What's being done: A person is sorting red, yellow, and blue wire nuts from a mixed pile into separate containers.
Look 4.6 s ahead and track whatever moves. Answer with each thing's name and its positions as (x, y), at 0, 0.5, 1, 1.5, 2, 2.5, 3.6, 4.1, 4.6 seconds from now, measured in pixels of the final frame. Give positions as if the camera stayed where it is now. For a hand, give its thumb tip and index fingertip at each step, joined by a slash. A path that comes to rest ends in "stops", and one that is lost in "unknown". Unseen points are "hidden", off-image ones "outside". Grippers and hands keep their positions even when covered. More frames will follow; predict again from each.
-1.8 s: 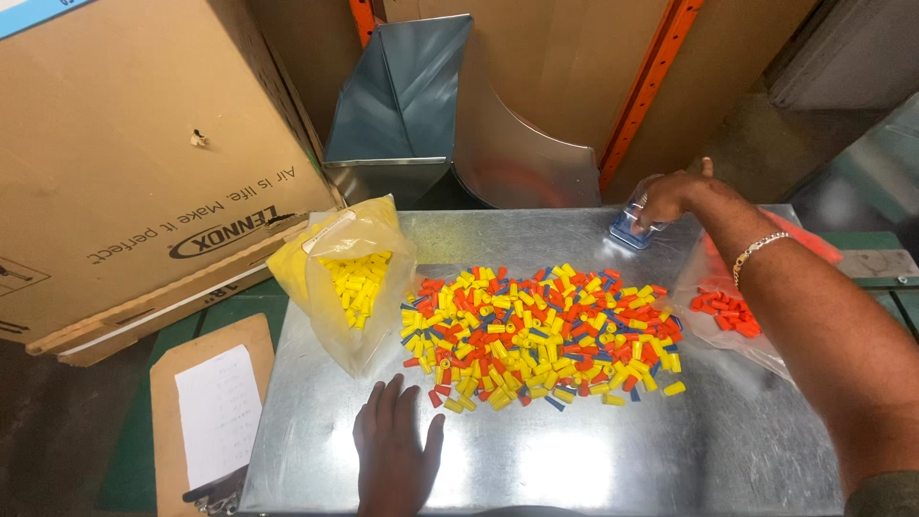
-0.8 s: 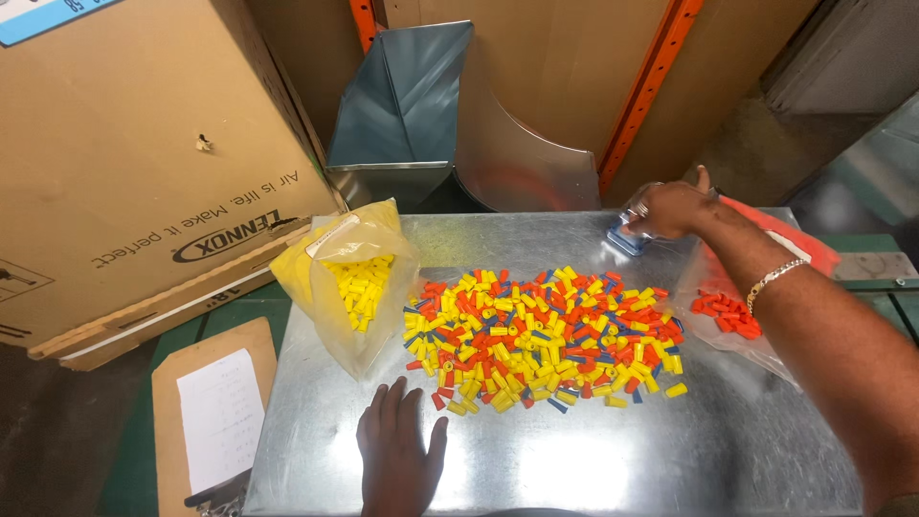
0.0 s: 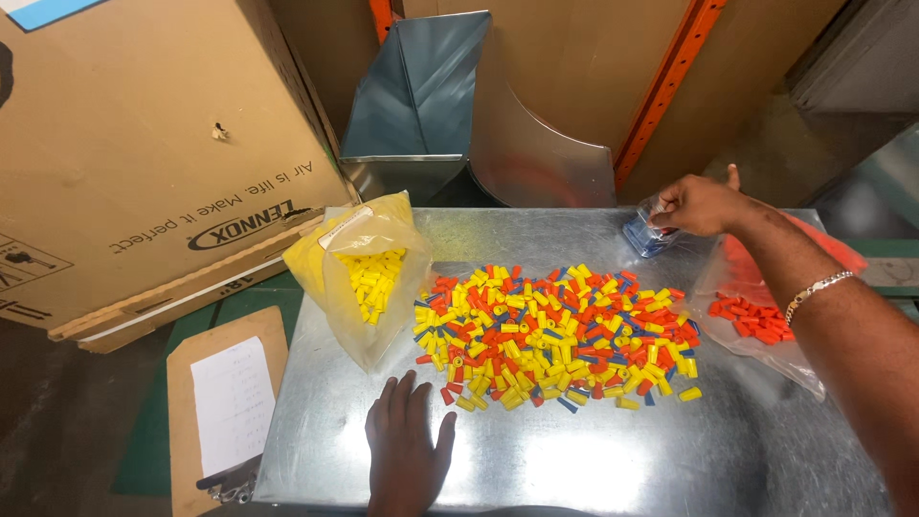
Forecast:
red wire nut: hidden hidden hidden hidden hidden hidden (627, 270) (650, 276) hidden
right hand: (648, 221)/(667, 229) (639, 218)/(663, 232) (636, 209)/(662, 227) (638, 201)/(662, 226) (675, 174)/(687, 198) (645, 332)/(649, 336) (635, 268)/(621, 265) (659, 276)/(658, 275) (812, 322)/(813, 317)

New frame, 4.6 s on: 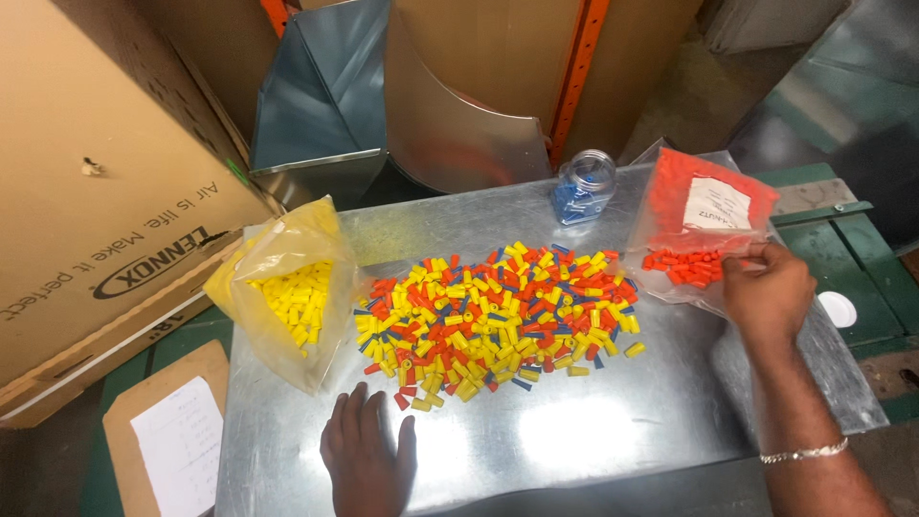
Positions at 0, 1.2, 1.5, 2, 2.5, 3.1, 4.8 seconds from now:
right hand: (731, 262)/(731, 257) (635, 272)/(637, 271) (743, 263)/(737, 257) (562, 248)/(558, 238) (524, 253)/(519, 249) (683, 278)/(674, 275) (579, 269)/(574, 271)

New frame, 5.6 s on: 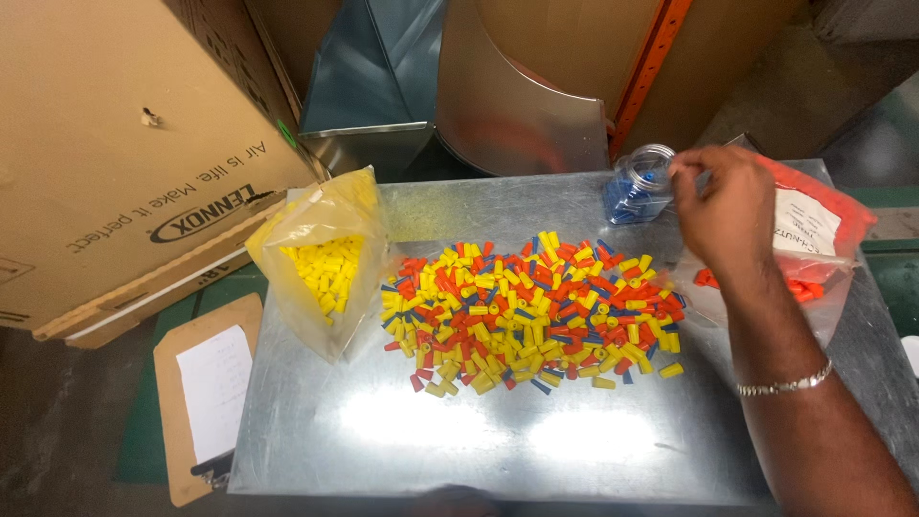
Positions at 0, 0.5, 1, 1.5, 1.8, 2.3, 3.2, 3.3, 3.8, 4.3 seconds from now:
blue wire nut: hidden hidden hidden (590, 253) (532, 246) (526, 219) hidden hidden hidden hidden
right hand: (675, 172)/(670, 168) (606, 251)/(589, 236) (604, 243)/(599, 232) (595, 244)/(593, 241) (545, 246)/(538, 238) (543, 226)/(533, 218) (587, 253)/(580, 245) (589, 252)/(582, 245) (593, 249)/(589, 248) (586, 263)/(585, 253)

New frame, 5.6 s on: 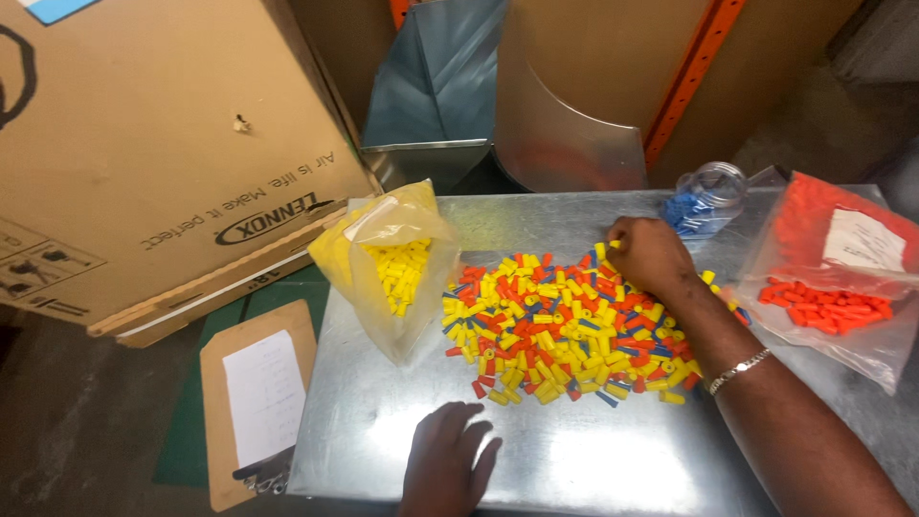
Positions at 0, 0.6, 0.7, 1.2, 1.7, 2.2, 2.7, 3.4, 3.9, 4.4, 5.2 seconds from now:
yellow wire nut: (615, 246) (387, 278) hidden hidden hidden hidden hidden hidden hidden hidden hidden
yellow wire nut: hidden hidden hidden hidden hidden (611, 247) (544, 284) hidden hidden hidden hidden
yellow wire nut: hidden hidden hidden hidden (501, 415) (501, 415) (501, 415) (501, 415) (497, 415) (414, 306) hidden
left hand: (502, 445)/(492, 433) (486, 436)/(475, 425) (484, 436)/(475, 425) (526, 395)/(516, 378) (603, 245)/(621, 230) (600, 255)/(610, 241) (531, 284)/(530, 279) (523, 423)/(489, 401) (511, 425)/(488, 404) (414, 311)/(398, 297) (481, 286)/(483, 256)
right hand: (610, 249)/(607, 240) (389, 270)/(400, 259) (404, 278)/(411, 260) (773, 371)/(773, 360) (801, 416)/(815, 398) (799, 416)/(813, 400) (787, 412)/(805, 393) (788, 406)/(802, 387) stops

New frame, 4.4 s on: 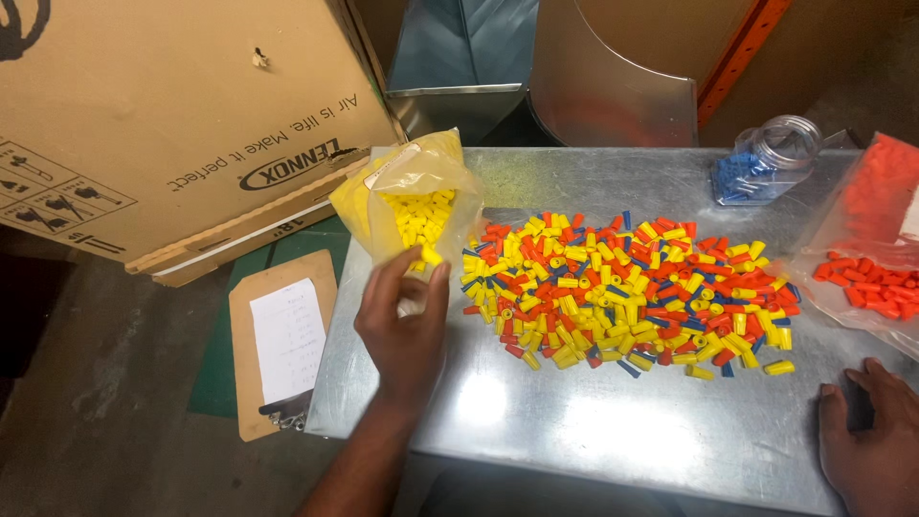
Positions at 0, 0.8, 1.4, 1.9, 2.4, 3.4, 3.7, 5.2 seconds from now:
red wire nut: hidden hidden (533, 208) (808, 342) (891, 319) hidden hidden hidden
red wire nut: hidden hidden hidden hidden hidden (675, 192) (827, 293) hidden
blue wire nut: (626, 220) (626, 220) (626, 220) (626, 220) (626, 220) (626, 220) (626, 220) (666, 164)
left hand: (429, 262)/(413, 246) (505, 242)/(508, 211) (532, 218)/(533, 202) (815, 342)/(797, 329) (887, 313)/(881, 313) (679, 187)/(680, 194) (822, 296)/(801, 292) (696, 154)/(692, 157)
right hand: (832, 386)/(850, 369) (837, 392)/(856, 373) (840, 396)/(859, 377) (849, 402)/(867, 383) (856, 408)/(872, 387) (853, 405)/(869, 382) (857, 408)/(872, 385) (847, 405)/(859, 379)

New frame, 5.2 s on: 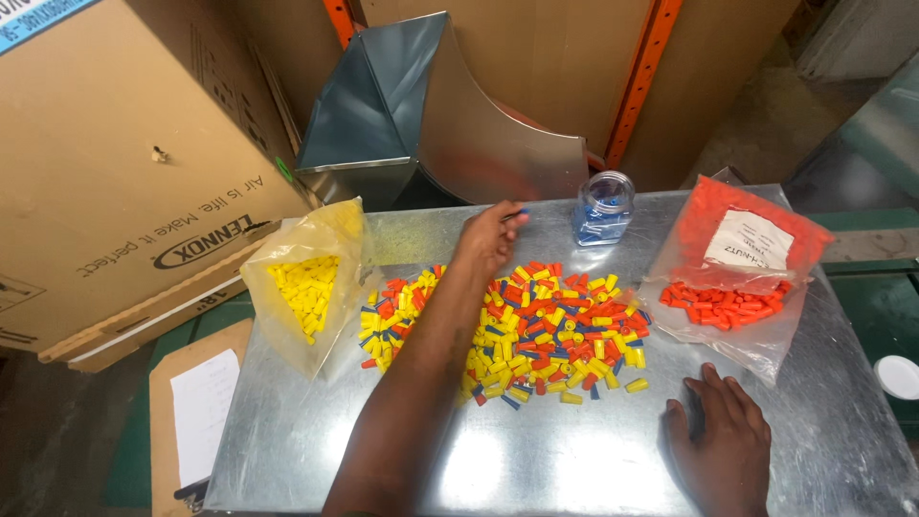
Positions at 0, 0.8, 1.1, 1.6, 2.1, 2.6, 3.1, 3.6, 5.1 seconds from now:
left hand: (524, 204)/(526, 207) (533, 253)/(542, 256) (545, 265)/(542, 263) (547, 223)/(549, 239) (710, 303)/(707, 310) (606, 270)/(605, 264) (575, 271)/(572, 250) (603, 251)/(597, 256) (552, 271)/(555, 270)

